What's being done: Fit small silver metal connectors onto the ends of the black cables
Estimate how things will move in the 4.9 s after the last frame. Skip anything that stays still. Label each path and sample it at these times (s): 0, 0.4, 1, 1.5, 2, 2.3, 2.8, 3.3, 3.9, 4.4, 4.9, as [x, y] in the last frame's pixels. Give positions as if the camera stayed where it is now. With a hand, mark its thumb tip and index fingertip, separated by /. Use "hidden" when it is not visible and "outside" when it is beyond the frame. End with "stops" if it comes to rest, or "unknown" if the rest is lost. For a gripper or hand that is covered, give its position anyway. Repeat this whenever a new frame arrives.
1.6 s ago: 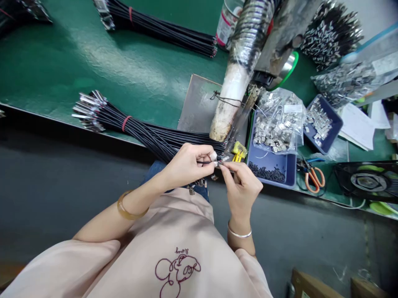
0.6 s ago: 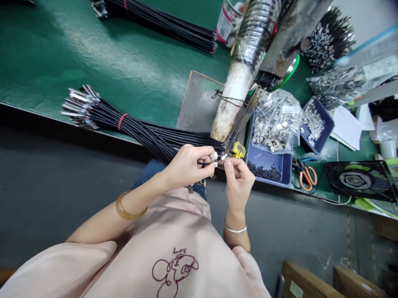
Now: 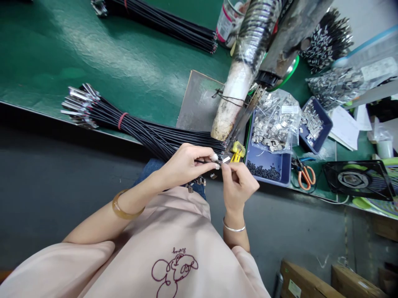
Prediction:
bundle of black cables with red band: [139, 129] [139, 130] [141, 129] [144, 128] [146, 128] [146, 128] [145, 133] [141, 135] [133, 138] [133, 147] [133, 146]
small silver metal connector: [225, 160] [225, 164] [224, 158] [224, 160] [210, 183] hidden hidden hidden hidden hidden hidden
small silver metal connector: hidden hidden hidden hidden hidden hidden hidden [256, 154] [251, 157] [251, 160] [224, 160]
thin solder wire: [256, 155] [259, 159] [260, 158] [261, 157] [293, 147] [308, 143] [304, 143] [301, 145] hidden hidden [257, 157]
left hand: [216, 164]/[212, 168] [217, 165]/[215, 170] [218, 157]/[217, 163] [218, 159]/[215, 166] [205, 185]/[204, 188] [203, 164]/[205, 165] [205, 145]/[202, 148] [205, 162]/[209, 162] [213, 166]/[215, 168] [218, 161]/[214, 172] [217, 164]/[214, 169]
right hand: [224, 164]/[221, 169] [254, 176]/[260, 171] [228, 160]/[231, 165] [228, 164]/[228, 168] [261, 170]/[255, 165] [269, 144]/[263, 144] [261, 152]/[255, 155] [275, 157]/[276, 162] [250, 158]/[255, 161] [255, 162]/[256, 166] [228, 165]/[225, 165]

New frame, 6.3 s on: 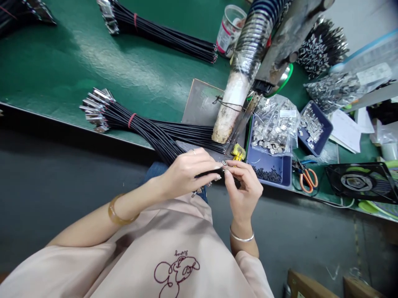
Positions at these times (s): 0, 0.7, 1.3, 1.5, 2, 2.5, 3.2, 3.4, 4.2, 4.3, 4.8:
small silver metal connector: [225, 164] [228, 162] [225, 162] [226, 158] [228, 155] [228, 156] [227, 158] [227, 160] [228, 159] [228, 159] [228, 156]
thin solder wire: hidden hidden hidden [226, 164] [227, 165] [225, 164] [225, 165] [255, 162] [258, 163] stops
left hand: [217, 171]/[220, 169] [217, 164]/[215, 168] [216, 166]/[213, 171] [218, 161]/[215, 169] [219, 158]/[215, 167] [219, 159]/[216, 168] [220, 162]/[219, 169] [220, 164]/[218, 172] [219, 161]/[216, 168] [219, 162]/[216, 169] [222, 158]/[218, 166]
right hand: [227, 172]/[224, 170] [234, 174]/[233, 170] [226, 172]/[227, 172] [227, 170]/[228, 170] [226, 167]/[224, 171] [224, 170]/[224, 174] [225, 170]/[225, 173] [229, 167]/[228, 167] stops

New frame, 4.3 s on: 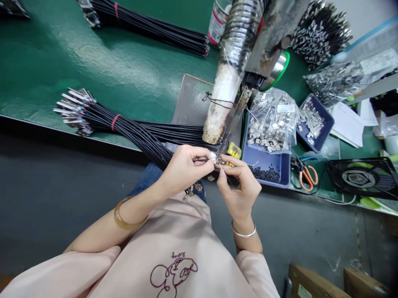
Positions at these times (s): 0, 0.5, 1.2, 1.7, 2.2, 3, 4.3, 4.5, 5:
small silver metal connector: [221, 161] [220, 157] [219, 160] [221, 157] [218, 163] [217, 159] [217, 163] [218, 165] [213, 178]
left hand: [211, 163]/[209, 171] [213, 160]/[210, 168] [212, 162]/[209, 171] [212, 160]/[210, 170] [212, 164]/[209, 171] [211, 163]/[213, 164] [210, 165]/[210, 168] [205, 170]/[203, 176] [201, 178]/[203, 182]
right hand: [221, 171]/[219, 174] [221, 168]/[220, 172] [221, 168]/[218, 170] [221, 165]/[219, 169] [221, 170]/[218, 173] [219, 168]/[216, 170] [218, 169]/[216, 171] [235, 174]/[235, 174] [238, 173]/[235, 177]

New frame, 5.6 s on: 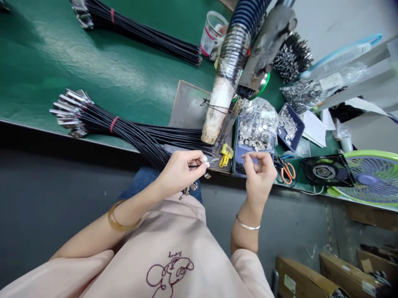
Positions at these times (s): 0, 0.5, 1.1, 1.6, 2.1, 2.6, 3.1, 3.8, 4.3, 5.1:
small silver metal connector: [212, 161] [215, 162] [214, 165] [216, 166] [215, 159] [214, 162] [204, 173] hidden hidden hidden
thin solder wire: [232, 162] [223, 160] [222, 159] [247, 161] [247, 162] [247, 162] [246, 163] [246, 162] [245, 161] [244, 166]
left hand: [206, 165]/[203, 171] [206, 167]/[201, 172] [206, 170]/[202, 175] [207, 166]/[209, 173] [207, 160]/[209, 166] [207, 164]/[207, 168] [201, 170]/[202, 174] [206, 171]/[207, 174] [208, 164]/[207, 170] [209, 167]/[204, 175]
right hand: [242, 157]/[242, 159] [219, 164]/[213, 170] [217, 163]/[215, 169] [243, 172]/[248, 163] [218, 163]/[219, 165] [218, 165]/[217, 167] [248, 169]/[251, 165] [246, 154]/[249, 160] [224, 166]/[222, 166] [214, 166]/[213, 166]

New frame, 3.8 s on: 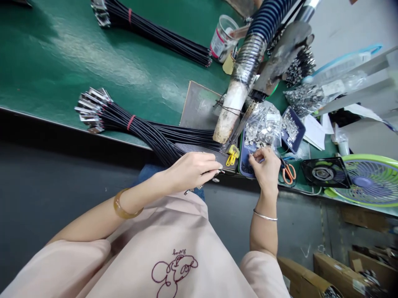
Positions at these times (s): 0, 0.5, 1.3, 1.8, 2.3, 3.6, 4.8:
left hand: [216, 168]/[216, 172] [219, 162]/[216, 168] [219, 165]/[214, 172] [219, 163]/[218, 167] [219, 163]/[218, 167] [218, 164]/[217, 167] [220, 158]/[217, 164]
right hand: [251, 154]/[254, 160] [233, 165]/[232, 165] [223, 164]/[222, 164] [230, 169]/[231, 169] [229, 168]/[230, 167] [233, 167]/[234, 168] [222, 167]/[223, 171]

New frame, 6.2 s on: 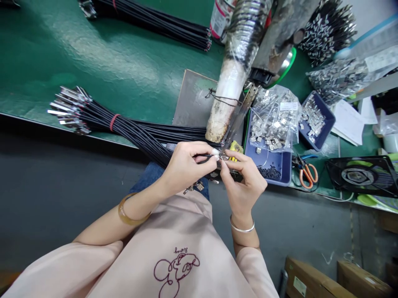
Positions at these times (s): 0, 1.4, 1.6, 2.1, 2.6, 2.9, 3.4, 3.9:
right hand: [224, 163]/[222, 165] [225, 166]/[225, 169] [226, 168]/[227, 173] [223, 163]/[222, 166] [222, 163]/[221, 168] [223, 163]/[220, 166] [223, 163]/[221, 167] [223, 161]/[221, 163]

